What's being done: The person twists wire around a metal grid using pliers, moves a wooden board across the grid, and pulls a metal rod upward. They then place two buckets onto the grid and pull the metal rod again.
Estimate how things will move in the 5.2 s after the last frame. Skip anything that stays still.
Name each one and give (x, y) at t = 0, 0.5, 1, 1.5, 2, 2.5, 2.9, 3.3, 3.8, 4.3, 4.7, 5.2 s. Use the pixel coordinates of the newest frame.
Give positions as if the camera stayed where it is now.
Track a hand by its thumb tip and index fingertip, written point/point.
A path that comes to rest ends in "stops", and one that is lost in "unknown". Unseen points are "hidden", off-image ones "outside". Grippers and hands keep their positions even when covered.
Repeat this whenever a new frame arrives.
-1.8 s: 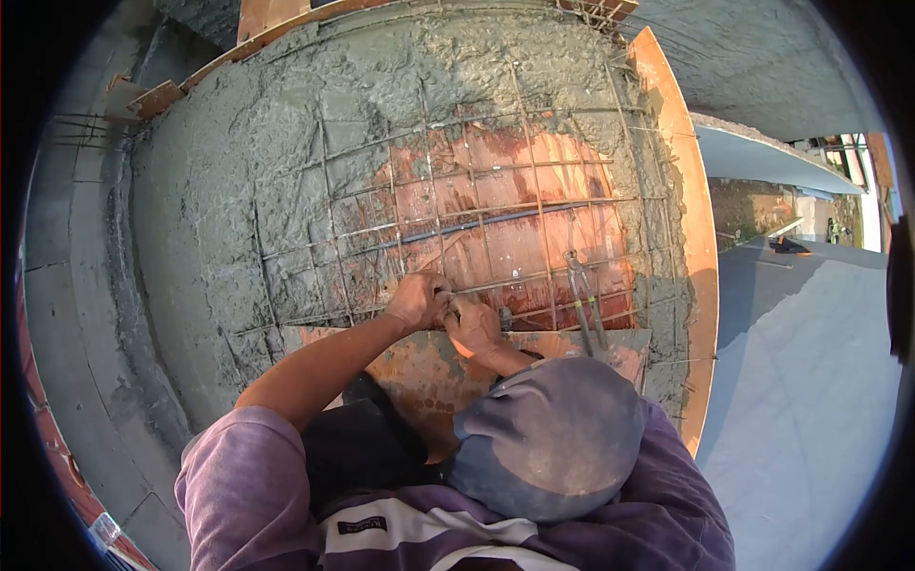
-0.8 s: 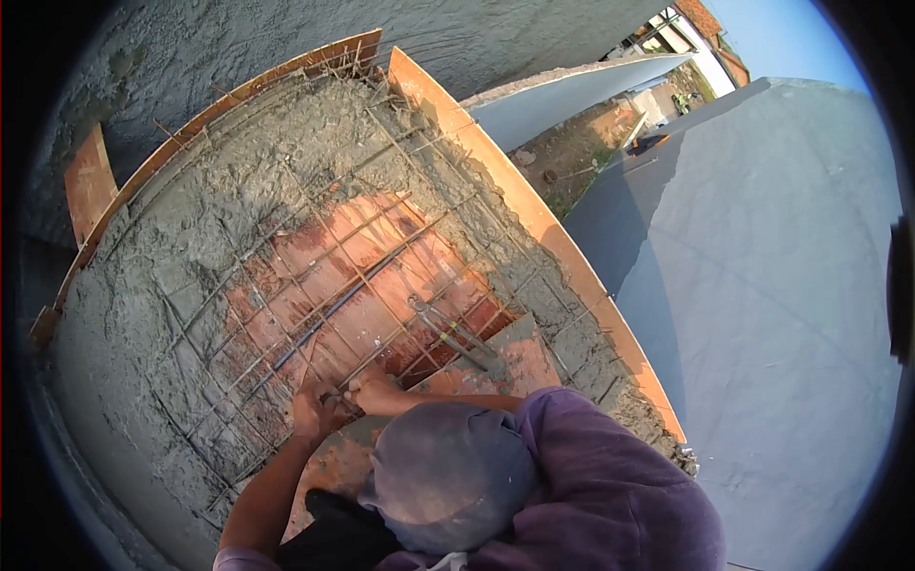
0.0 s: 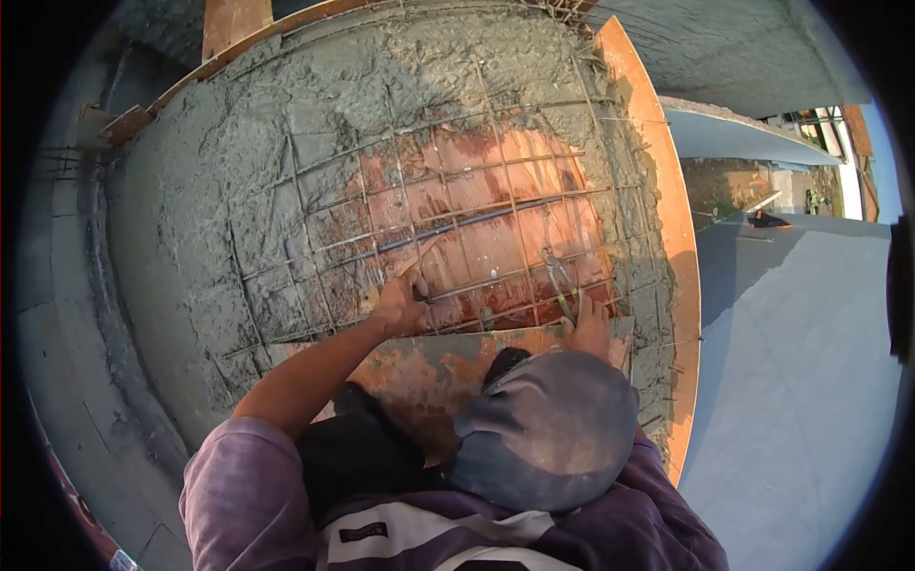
metal pliers: (563, 287) (482, 295) (468, 292) (470, 305) (498, 338) hidden hidden hidden hidden hidden (495, 326) (495, 327)
left hand: (424, 307)/(419, 295) (413, 296)/(417, 288) (411, 301)/(419, 289) (417, 301)/(419, 288) (497, 334)/(496, 301) (491, 324)/(490, 290) (499, 317)/(494, 282) (497, 321)/(498, 295) (504, 323)/(496, 285) (502, 314)/(500, 283) (495, 327)/(494, 295) (489, 333)/(494, 303)
right hand: (564, 323)/(583, 293) (516, 304)/(509, 292) (493, 300)/(470, 277) (499, 316)/(487, 297) (504, 345)/(508, 332) (500, 317)/(512, 304) (498, 316)/(513, 302) (502, 322)/(505, 306) (505, 313)/(505, 294) (502, 310)/(504, 290) (505, 326)/(507, 301) (511, 334)/(513, 315)

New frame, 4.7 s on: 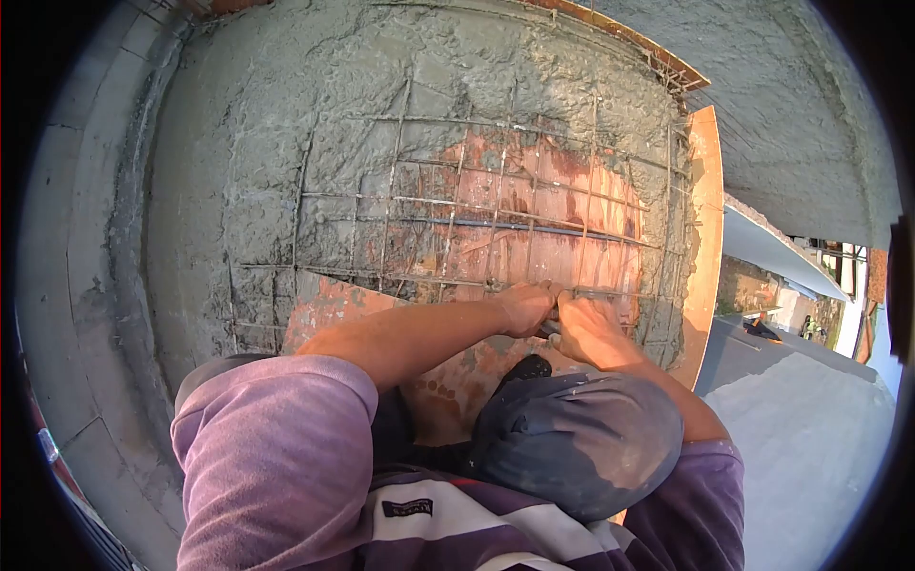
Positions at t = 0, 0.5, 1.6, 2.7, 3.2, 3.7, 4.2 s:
metal pliers: (552, 327) (548, 328) (568, 291) (559, 297) (569, 303) stops
left hand: (544, 329)/(552, 300) (538, 332)/(550, 307) (477, 215)/(478, 194) (522, 168)/(519, 165) (525, 180)/(522, 175) (538, 196)/(525, 199) (541, 225)/(527, 221)
right hand: (558, 330)/(567, 309) (558, 339)/(563, 324) (562, 328)/(572, 305) (563, 329)/(582, 295) (563, 211)/(571, 183) (562, 225)/(563, 222) (556, 265)/(551, 256)

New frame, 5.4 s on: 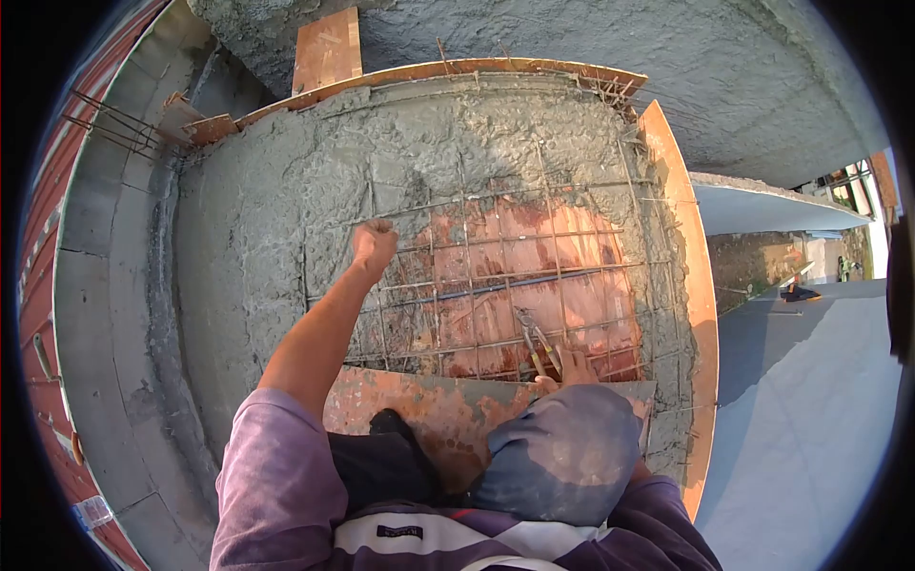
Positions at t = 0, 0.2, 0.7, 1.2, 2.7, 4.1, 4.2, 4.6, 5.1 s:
metal pliers: (538, 344) (536, 343) (575, 340) (586, 333) (586, 263) hidden hidden hidden hidden
left hand: (396, 232)/(390, 226) (418, 230)/(412, 221) (449, 290)/(448, 274) (457, 299)/(451, 278) (457, 235)/(464, 216) unknown
right hand: (545, 380)/(562, 350) (535, 383)/(554, 346) (560, 357)/(577, 336) (561, 358)/(566, 357) (569, 304)/(573, 295) unknown

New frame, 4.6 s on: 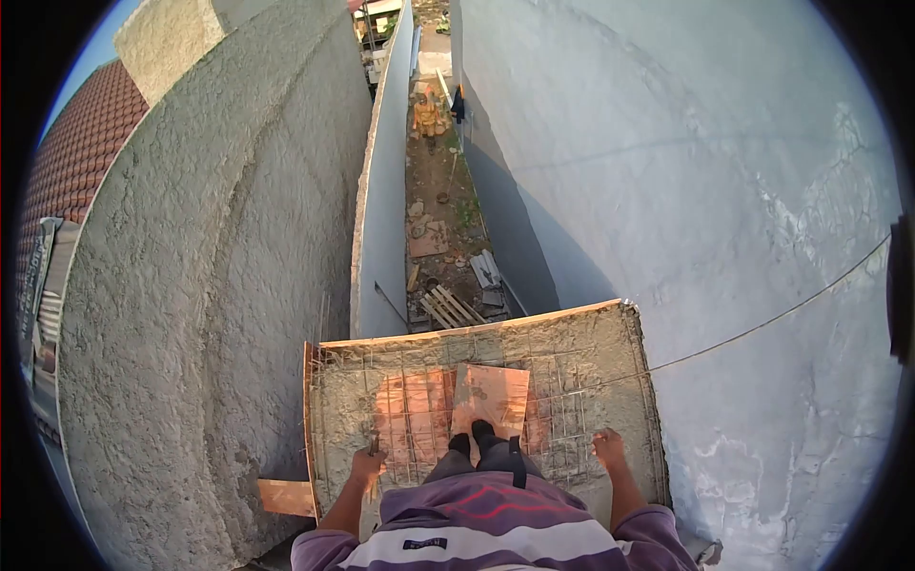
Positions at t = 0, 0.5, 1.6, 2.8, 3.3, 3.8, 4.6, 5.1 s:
metal pliers: (375, 461) (552, 465) outside outside outside outside hidden hidden
left hand: (386, 450)/(382, 458) (481, 424)/(481, 423) (614, 497)/(611, 502) (471, 461)/(466, 453) (449, 473)/(443, 465) (430, 457)/(426, 453) (425, 489)/(419, 488) (444, 495)/(433, 489)
right hand: (592, 442)/(592, 439) (569, 527)/(566, 527) (584, 518)/(616, 515) outside outside (527, 528)/(537, 520) (547, 466)/(553, 455) (531, 441)/(535, 431)

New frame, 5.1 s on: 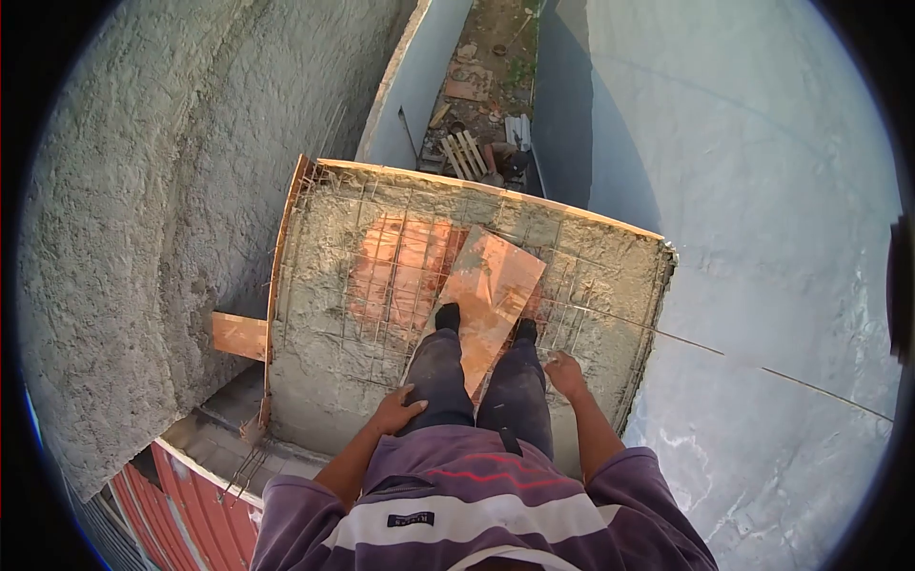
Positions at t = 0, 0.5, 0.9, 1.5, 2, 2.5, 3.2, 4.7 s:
orange plywood board: (482, 300) (482, 300) (482, 300) (482, 300) (482, 300) (471, 305) (473, 304) (391, 296)
left hand: (425, 404)/(410, 387) (479, 409)/(444, 372) (484, 398)/(454, 362) (468, 389)/(438, 360) (482, 400)/(450, 371) (505, 411)/(469, 389) (530, 411)/(493, 397) (532, 434)/(504, 432)
right hand: (544, 366)/(549, 354) (532, 332)/(536, 326) (567, 342)/(570, 338) (550, 348)/(554, 345) (526, 276)/(532, 265) (529, 273)/(538, 254) (527, 279)/(531, 278) (456, 272)/(447, 272)

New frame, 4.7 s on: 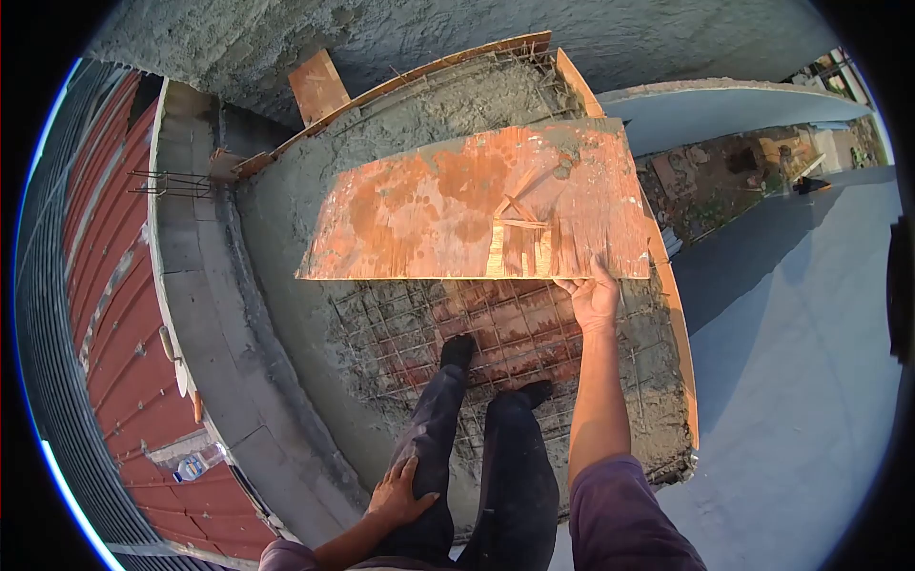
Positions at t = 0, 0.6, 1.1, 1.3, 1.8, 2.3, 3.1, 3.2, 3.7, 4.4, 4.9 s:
orange plywood board: (479, 207) (505, 203) (505, 203) (505, 203) (505, 203) (505, 203) (505, 203) (505, 203) (505, 203) (533, 207) (534, 219)
left hand: (437, 497)/(412, 458) (402, 494)/(377, 487) (438, 478)/(399, 462) (449, 370)/(411, 346) outside outside (447, 31)/(448, 36) (442, 65)/(461, 61) (431, 209)/(473, 142) (469, 318)/(507, 215) (474, 295)/(513, 214)
right hand: (595, 256)/(582, 246) (564, 499)/(571, 489) (594, 552)/(595, 547) (598, 553)/(598, 548) (399, 488)/(399, 474) (424, 444)/(430, 435) (543, 334)/(542, 343) (555, 312)/(550, 320) (542, 261)/(541, 265) (592, 250)/(589, 252) (585, 309)/(586, 311)

